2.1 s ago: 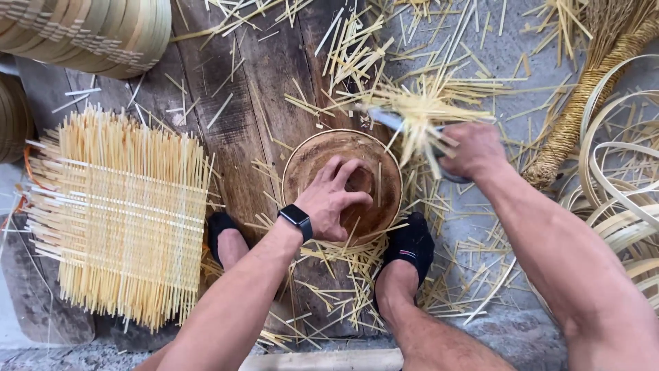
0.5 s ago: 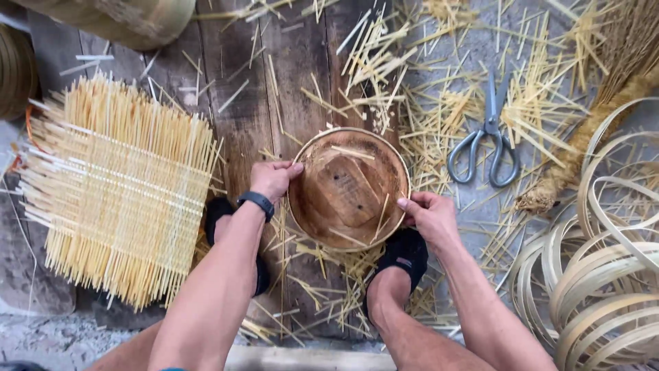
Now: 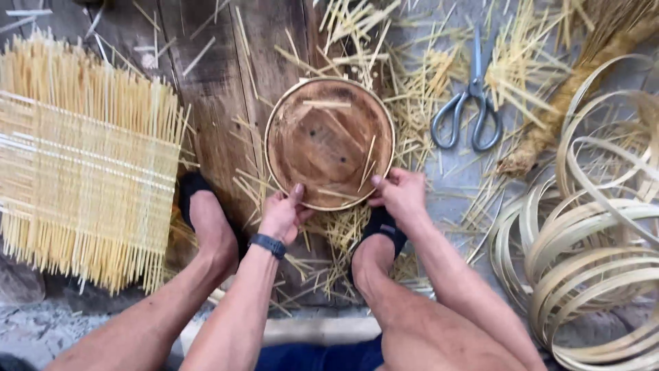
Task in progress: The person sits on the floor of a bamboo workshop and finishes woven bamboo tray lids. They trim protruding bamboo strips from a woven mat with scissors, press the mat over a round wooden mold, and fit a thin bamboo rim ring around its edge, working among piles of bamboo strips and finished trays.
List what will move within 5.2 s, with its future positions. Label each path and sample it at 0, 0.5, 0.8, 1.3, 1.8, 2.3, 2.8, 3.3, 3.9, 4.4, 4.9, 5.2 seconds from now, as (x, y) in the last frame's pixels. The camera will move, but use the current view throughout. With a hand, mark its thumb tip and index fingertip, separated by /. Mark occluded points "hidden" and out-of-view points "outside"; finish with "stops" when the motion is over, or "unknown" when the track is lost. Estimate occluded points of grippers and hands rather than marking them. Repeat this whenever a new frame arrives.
round wooden mold: (329, 143) (358, 170) (380, 161) (400, 180) (465, 150) (457, 159) (457, 158) (456, 152) (463, 152) (464, 150) (450, 138) (319, 167)
round woven bamboo tray: (329, 79) (337, 140) (367, 134) (361, 147) (316, 149) (272, 58) outside outside outside outside outside outside
left hand: (299, 189)/(304, 187) (321, 182)/(323, 152) (342, 166)/(335, 139) (313, 144)/(327, 142) (378, 169)/(349, 133) (243, 128)/(254, 118) outside outside outside outside outside (264, 159)/(272, 151)
right hand: (375, 182)/(374, 182) (347, 177)/(386, 135) (383, 162)/(403, 136) (424, 174)/(412, 163) (461, 151)/(503, 124) (438, 158)/(474, 123) (438, 162)/(476, 122) (441, 162)/(475, 123) (448, 162)/(482, 126) (451, 164)/(483, 127) (463, 150)/(489, 108) (411, 139)/(389, 135)

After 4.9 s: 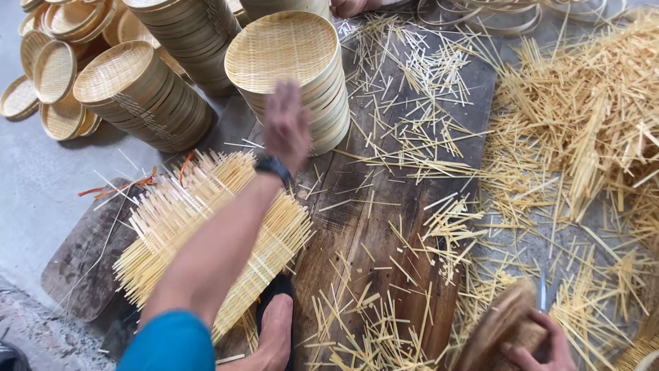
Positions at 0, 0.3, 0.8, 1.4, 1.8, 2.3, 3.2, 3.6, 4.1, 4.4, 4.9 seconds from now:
round wooden mold: (502, 332) (399, 298) (392, 282) hidden hidden hidden hidden hidden hidden hidden hidden
square woven bamboo mat: (214, 237) (214, 237) (208, 236) (392, 290) (399, 290) (407, 286) (405, 294) stops
thin bamboo rim ring: outside outside outside outside outside outside outside outside (483, 360) (429, 365) (404, 367)
left hand: (316, 122)/(309, 106) (354, 272)/(357, 269) (259, 261)/(257, 253) (377, 354)/(384, 318) (373, 313)/(355, 272) (377, 312)/(361, 269) (384, 345)/(418, 307) (447, 270)/(450, 270) (426, 323)/(436, 343) (423, 332)/(417, 352) (409, 301)/(401, 360)
right hand: (508, 351)/(536, 326) (470, 316)/(450, 304) (442, 321)/(432, 320) (462, 336)/(458, 324) (481, 338)/(495, 328) (437, 329)/(459, 315) outside outside (504, 355)/(508, 344) (445, 367)/(461, 355) outside/(410, 362)

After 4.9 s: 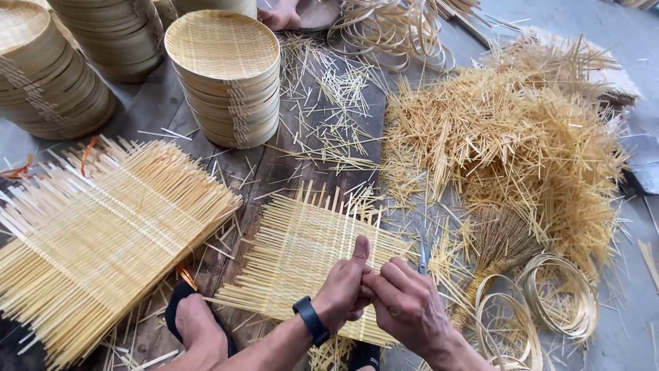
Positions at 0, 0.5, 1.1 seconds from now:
thin bamboo rim ring: (368, 276) (375, 289) (384, 258)
left hand: (360, 237)/(358, 283) (325, 222)/(329, 239) (306, 202)/(313, 217)
right hand: (373, 289)/(367, 279) (463, 253)/(437, 256) (443, 241)/(429, 228)

